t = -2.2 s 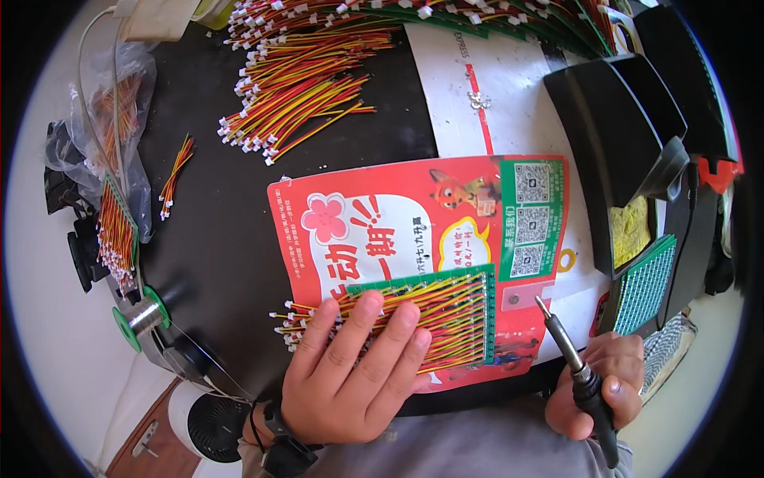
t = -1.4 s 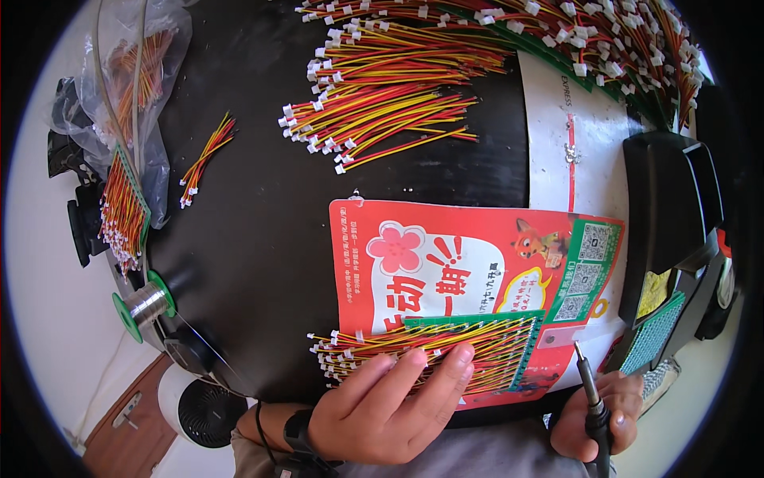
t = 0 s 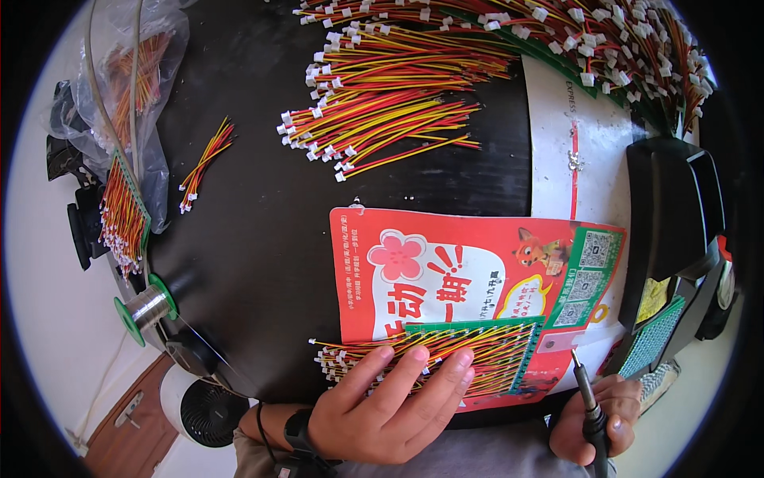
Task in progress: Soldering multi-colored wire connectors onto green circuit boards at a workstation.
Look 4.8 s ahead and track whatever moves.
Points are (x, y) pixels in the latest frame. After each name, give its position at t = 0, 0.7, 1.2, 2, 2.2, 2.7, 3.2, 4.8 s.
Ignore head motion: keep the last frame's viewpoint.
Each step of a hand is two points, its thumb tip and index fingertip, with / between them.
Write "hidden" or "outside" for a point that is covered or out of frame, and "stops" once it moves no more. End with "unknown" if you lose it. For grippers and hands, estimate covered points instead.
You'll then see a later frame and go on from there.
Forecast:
black soldering iron: (592, 412) (591, 420) (586, 419) (612, 404) (616, 396) (621, 413) (657, 388) hidden
green circuit board with soldered wires: (460, 358) (456, 357) (446, 355) (474, 363) (480, 369) (500, 462) hidden hidden
left hand: (455, 399)/(456, 371) (450, 397)/(471, 376) (446, 391)/(460, 366) (460, 375)/(480, 356) (462, 370)/(496, 380) (486, 449)/outside unknown
right hand: (569, 464)/(618, 414) (563, 475)/(612, 421) (560, 472)/(609, 420) (580, 420)/(613, 415) (586, 402)/(608, 403) (537, 434)/(592, 444) (597, 398)/(647, 412) unknown

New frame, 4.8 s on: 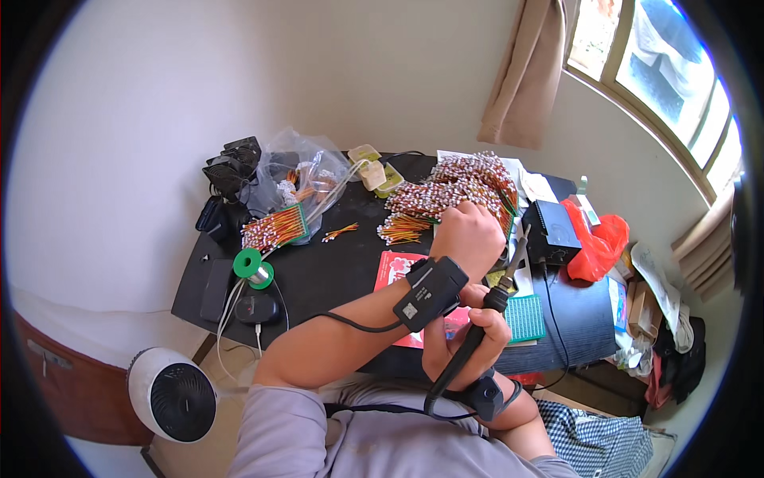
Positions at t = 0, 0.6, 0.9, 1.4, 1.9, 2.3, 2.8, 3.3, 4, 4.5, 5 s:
black soldering iron: (499, 295) (481, 294) (479, 268) (493, 254) (489, 281) (456, 311) (486, 290) (490, 296) (487, 292) (469, 295) (468, 309)
left hand: (482, 234)/(477, 230) (519, 188)/(500, 194) (502, 161)/(495, 174) (435, 112)/(447, 124) (424, 127)/(430, 131) (469, 146)/(467, 146) (505, 174)/(484, 179) (465, 163)/(449, 167) (471, 156)/(442, 156) (465, 169)/(451, 173) (425, 165)/(421, 178)
right hand: (433, 308)/(475, 310) (399, 302)/(449, 305) (396, 291)/(451, 280) (415, 273)/(473, 261) (418, 293)/(466, 293) (386, 314)/(429, 319) (416, 302)/(465, 302) (419, 314)/(472, 304) (417, 303)/(467, 304) (396, 303)/(447, 305) (366, 308)/(439, 297)

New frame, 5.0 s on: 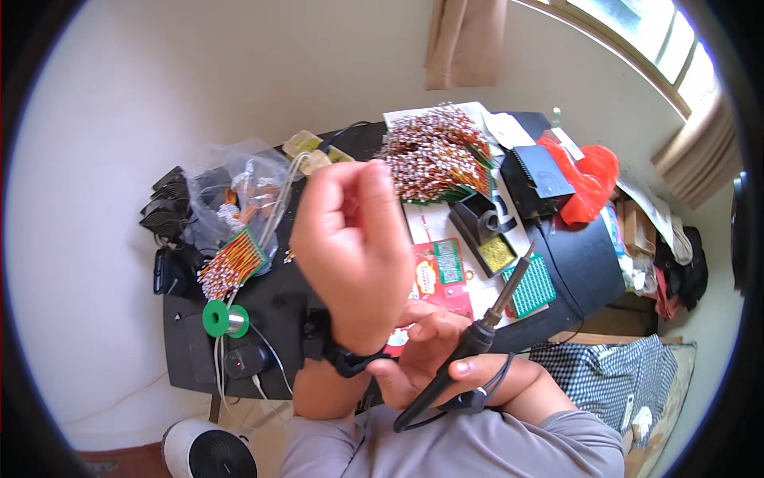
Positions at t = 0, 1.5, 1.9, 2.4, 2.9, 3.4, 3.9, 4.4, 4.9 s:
black soldering iron: (480, 335) (480, 289) (490, 305) (477, 310) (477, 312) (478, 316) (489, 317) stops
bare green circuit board: (530, 284) (450, 296) (445, 299) (445, 309) stops
pile of loose red and yellow wires: (365, 224) (365, 224) (365, 224) (365, 224) (380, 222) (374, 232) (381, 230) (383, 230) (385, 236)
left hand: (379, 165)/(379, 182) (408, 351)/(400, 300) (412, 352)/(404, 299) (405, 334)/(401, 286) (376, 241)/(379, 210) (373, 246)/(372, 213) (393, 238)/(380, 203) (386, 241)/(375, 215) (379, 230)/(378, 224)
right hand: (359, 359)/(444, 337) (433, 330)/(464, 295) (449, 343)/(466, 313) (455, 345)/(464, 319) (452, 348)/(465, 322) (450, 352)/(465, 325) (457, 354)/(470, 329) stops

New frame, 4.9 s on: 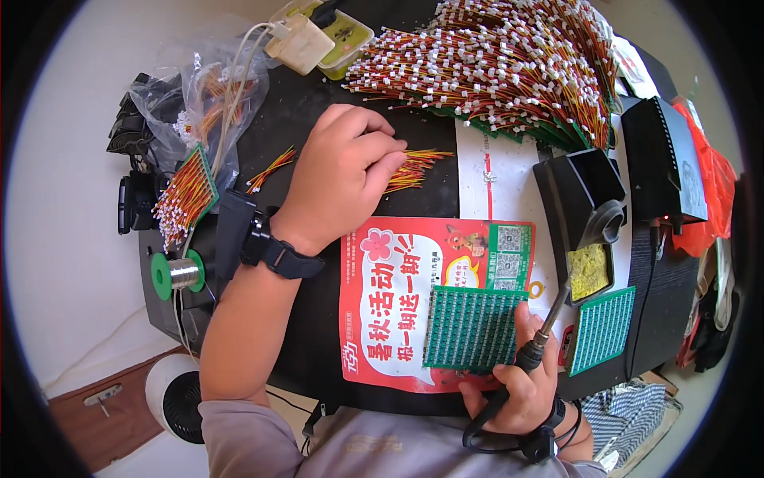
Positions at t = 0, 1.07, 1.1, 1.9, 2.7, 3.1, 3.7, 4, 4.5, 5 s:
black soldering iron: (532, 353) (526, 343) (526, 342) (523, 337) (524, 335) (523, 335) (525, 336) (531, 337) (526, 340) (524, 347)
small bunch of red and yellow wires: hidden hidden hidden (399, 155) (399, 126) (397, 124) (411, 247) (403, 268) (404, 247) (388, 252)
left hand: (399, 157)/(399, 146) (417, 190)/(412, 130) (420, 189)/(414, 131) (390, 158)/(404, 141) (374, 134)/(384, 119) (379, 135)/(385, 119) (383, 253)/(398, 234) (393, 279)/(404, 239) (394, 257)/(399, 234) (375, 276)/(373, 265)
right hand: (470, 382)/(502, 366) (469, 374)/(499, 357) (469, 373)/(499, 357) (469, 370)/(496, 352) (469, 367)/(496, 349) (469, 368)/(496, 350) (471, 368)/(499, 351) (475, 366)/(502, 352) (475, 365)/(497, 353) (478, 366)/(499, 361)

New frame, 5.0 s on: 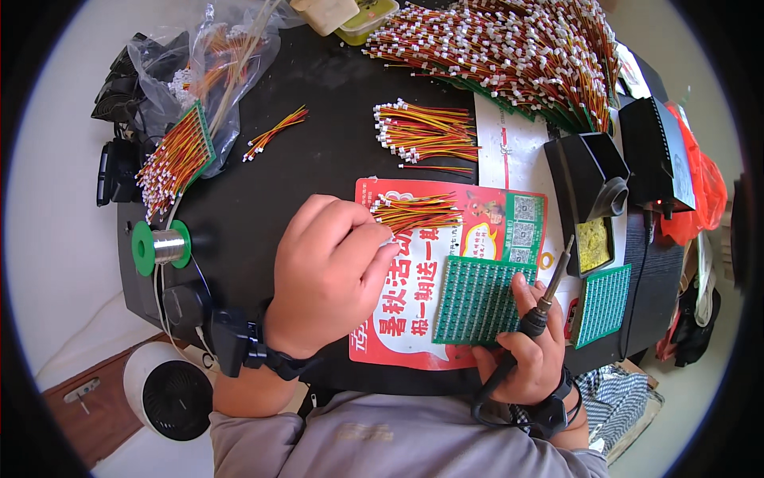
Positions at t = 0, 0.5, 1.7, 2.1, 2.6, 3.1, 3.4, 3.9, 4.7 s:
black soldering iron: (534, 321) (533, 323) (636, 246) (644, 295) (558, 354) (541, 349) (552, 352) (557, 364) (528, 356)
bare green circuit board: (482, 301) (482, 302) (475, 310) (475, 310) (475, 310) (483, 311) (482, 317) (496, 316) (498, 323)
single wire connector: (400, 237) (419, 242) (449, 337) (447, 334) (442, 320) (439, 305) (445, 315) (448, 309) (451, 299)
left hand: (386, 245)/(387, 233) (379, 246)/(378, 241) (426, 332)/(445, 320) (428, 317)/(444, 306) (420, 317)/(434, 302) (414, 311)/(433, 294) (420, 316)/(440, 301) stops
right hand: (485, 343)/(513, 334) (483, 344)/(506, 334) (595, 285)/(629, 236) (612, 345)/(652, 289) (537, 392)/(570, 342) (526, 381)/(558, 338) (528, 386)/(573, 342) (524, 399)/(572, 347) (492, 380)/(541, 345)

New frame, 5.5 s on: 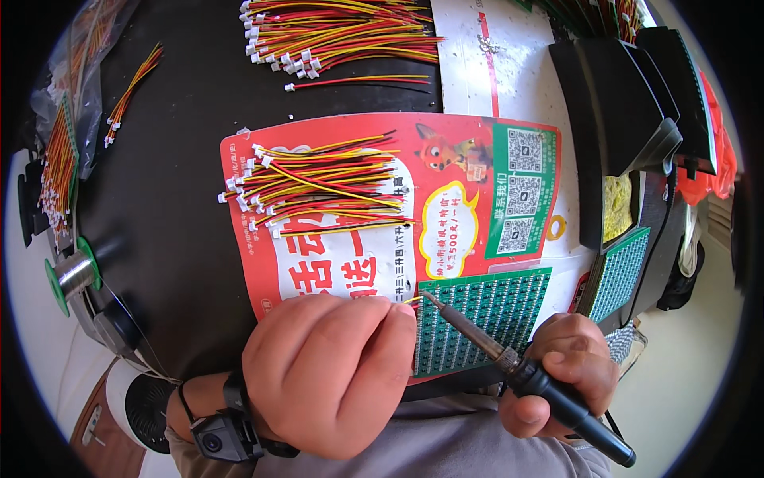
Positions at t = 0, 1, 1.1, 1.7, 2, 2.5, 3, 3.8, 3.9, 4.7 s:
right hand: (473, 408)/(547, 361) (475, 422)/(544, 361) (474, 421)/(545, 361) (475, 423)/(545, 360) (485, 424)/(548, 363) (484, 423)/(548, 360) (494, 436)/(551, 368) (476, 416)/(546, 365) (473, 416)/(542, 365) (478, 424)/(541, 368)

